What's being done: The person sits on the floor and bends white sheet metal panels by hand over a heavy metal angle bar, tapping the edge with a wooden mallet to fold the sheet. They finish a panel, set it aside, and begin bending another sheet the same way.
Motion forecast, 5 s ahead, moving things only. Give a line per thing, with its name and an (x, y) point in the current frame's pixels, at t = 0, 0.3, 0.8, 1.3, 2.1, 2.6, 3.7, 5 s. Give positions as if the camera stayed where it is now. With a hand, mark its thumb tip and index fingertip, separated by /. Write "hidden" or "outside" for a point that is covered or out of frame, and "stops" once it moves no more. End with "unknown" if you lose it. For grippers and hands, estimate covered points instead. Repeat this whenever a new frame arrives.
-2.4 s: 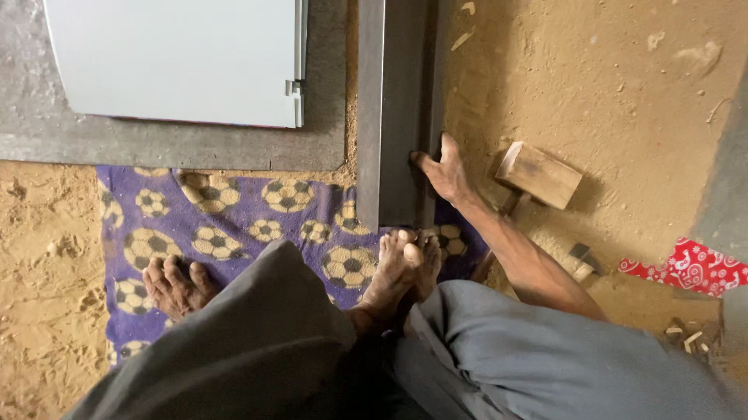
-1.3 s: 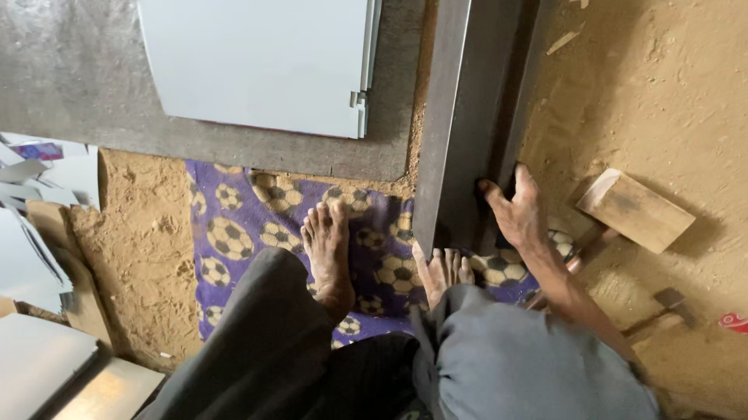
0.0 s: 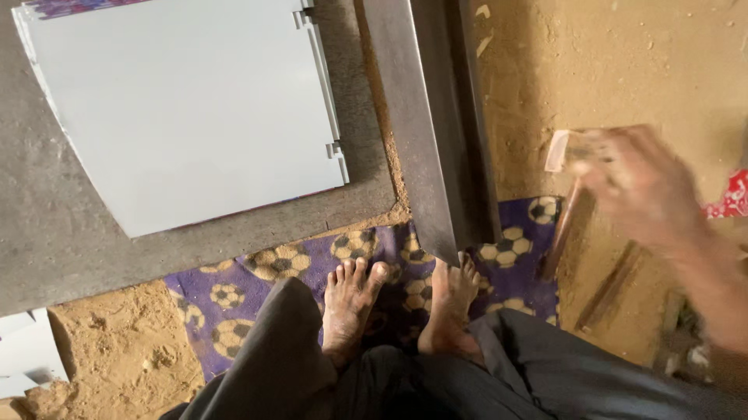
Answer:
white notched sheet metal panel: (187, 107) (187, 107) (187, 107) (187, 107) (168, 99) (199, 111) (173, 137) (196, 122)
left hand: (365, 288)/(378, 262) (366, 289)/(379, 263) (330, 312)/(325, 283) (156, 267)/(122, 256) (122, 228)/(109, 217) (141, 213)/(109, 207) (168, 213)/(156, 201) (203, 246)/(172, 232)
right hand: (573, 167)/(582, 135) (643, 171)/(670, 114) (370, 226)/(376, 203) (334, 205)/(348, 167) (346, 197)/(350, 192) (346, 185)/(348, 168) (320, 207)/(316, 197) (337, 182)/(347, 198)

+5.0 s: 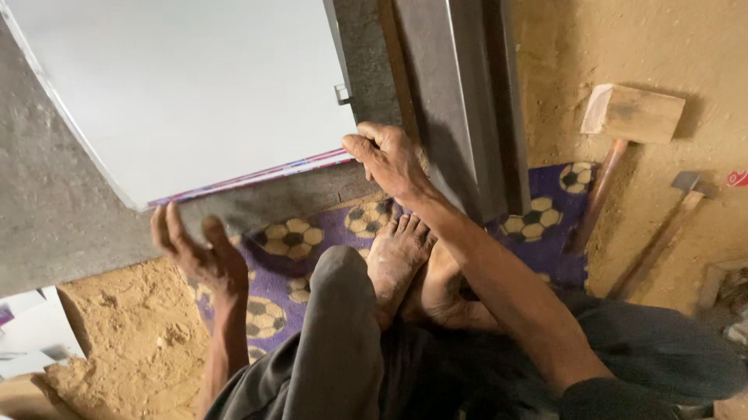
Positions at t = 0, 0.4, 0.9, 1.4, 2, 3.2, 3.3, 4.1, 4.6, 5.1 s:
white notched sheet metal panel: (187, 76) (321, 57) (360, 71) (368, 84) (363, 70) (352, 86) (339, 91) (338, 81) (341, 87) (352, 90)
left hand: (203, 211)/(168, 196) (200, 217)/(218, 192) (284, 204)/(271, 181) (287, 200)/(273, 179) (283, 199)/(266, 182) (275, 222)/(259, 204) (269, 225)/(254, 206) (346, 129)/(301, 71) (364, 115)/(323, 61) (362, 145)/(330, 74)
right hand: (345, 135)/(356, 155) (485, 150)/(481, 167) (514, 178)/(542, 140) (502, 192)/(530, 139) (509, 184)/(536, 147) (503, 188)/(504, 177) (500, 185)/(497, 176) (488, 181)/(487, 173) (491, 181)/(490, 170) (496, 186)/(491, 182)

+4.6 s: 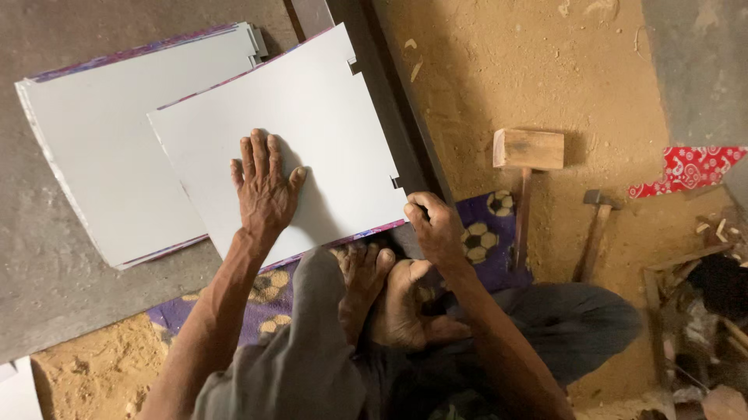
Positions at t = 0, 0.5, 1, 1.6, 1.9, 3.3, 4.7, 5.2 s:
white notched sheet metal panel: (286, 149) (298, 153) (280, 143) (284, 140) (279, 146) (269, 153) (265, 149) (262, 151)
wooden mallet: (527, 161) (527, 161) (527, 161) (527, 161) (527, 161) (453, 205) (612, 316) (472, 218)
left hand: (306, 168)/(272, 133) (309, 192)/(278, 142) (375, 179)/(382, 148) (376, 187)/(387, 155) stops
right hand: (408, 204)/(410, 199) (412, 208)/(412, 207) (405, 208)/(409, 205) (408, 209)/(408, 205) (495, 210)/(507, 202) (484, 285)/(471, 303) (518, 320)/(521, 306) (490, 303)/(495, 307)

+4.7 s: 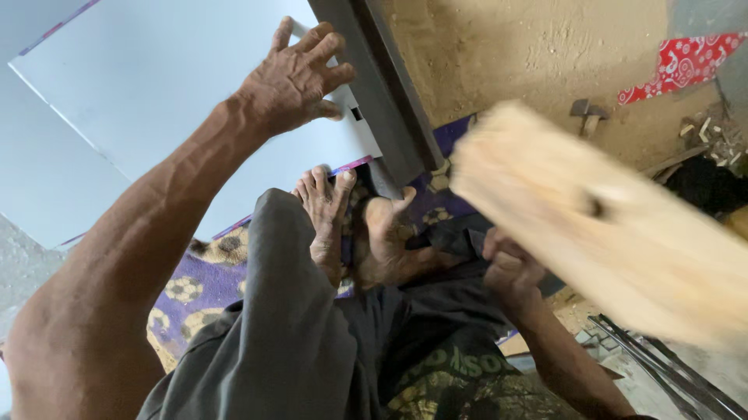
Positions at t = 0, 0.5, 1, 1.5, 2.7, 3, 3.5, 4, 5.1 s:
white notched sheet metal panel: (193, 76) (190, 79) (193, 75) (189, 73) (197, 64) (185, 48) (204, 61) (199, 63) (196, 60)
wooden mallet: (596, 228) (450, 138) (691, 78) (649, 72) (645, 101) outside outside outside outside
left hand: (339, 118)/(351, 74) (339, 118)/(349, 75) (342, 116)/(349, 67) (348, 119)/(349, 69) (346, 113)/(351, 58) (328, 31)/outside outside outside outside
right hand: (503, 243)/(505, 228) (473, 227)/(478, 229) (581, 214)/(544, 214) (544, 192)/(511, 201) (466, 164)/(458, 161) (433, 120)/(436, 133) outside/(408, 32) outside/(384, 34) outside/(382, 34)

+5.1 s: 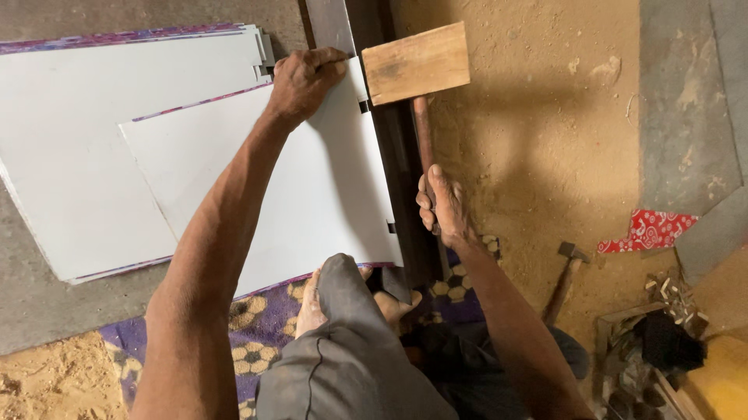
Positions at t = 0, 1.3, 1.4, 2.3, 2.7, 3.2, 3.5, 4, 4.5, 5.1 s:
wooden mallet: (417, 81) (714, 150) (417, 82) (514, 71) (450, 142) (419, 136) (449, 201) (499, 229) (734, 371) (487, 194)
left hand: (347, 61)/(351, 55) (343, 63)/(342, 61) (343, 65)/(342, 63) (345, 62)/(342, 63) (374, 63)/(347, 82) (368, 58)/(350, 81) (365, 63)/(346, 89) (369, 56)/(349, 77) (384, 116)/(353, 61) (371, 110)/(354, 63)
right hand: (439, 165)/(424, 188) (517, 193)/(489, 185) (451, 163)/(438, 177) (468, 160)/(446, 176) (453, 226)/(448, 241) (479, 232)/(481, 224) (456, 257)/(461, 260) (477, 299)/(472, 296) (608, 377)/(565, 341) (484, 284)/(467, 285)

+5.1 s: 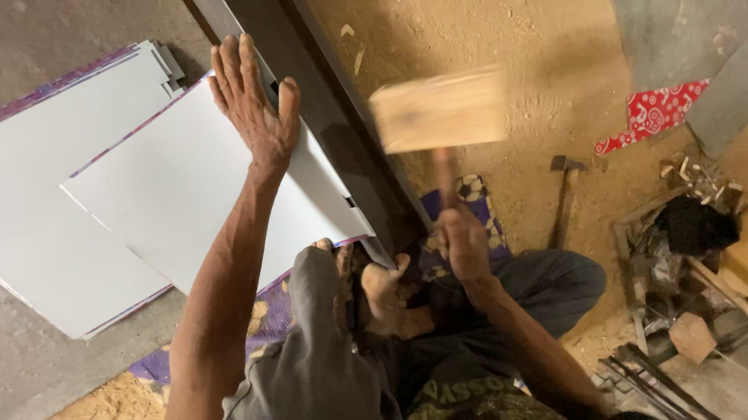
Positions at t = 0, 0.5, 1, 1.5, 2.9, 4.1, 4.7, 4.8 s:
wooden mallet: (441, 126) (516, 110) (501, 37) (522, 49) (381, 170) (419, 216) (425, 231) (427, 242)
left hand: (284, 78)/(245, 33) (257, 61)/(244, 28) (251, 62)/(246, 28) (251, 59)/(245, 25) (338, 204)/(351, 161) (340, 210)/(342, 184) stops
right hand: (460, 220)/(447, 227) (456, 192)/(440, 203) (461, 154)/(437, 168) (456, 150)/(433, 166) (367, 224)/(373, 215) (452, 284)/(452, 299) (453, 314)/(456, 320) (459, 325)/(460, 325)

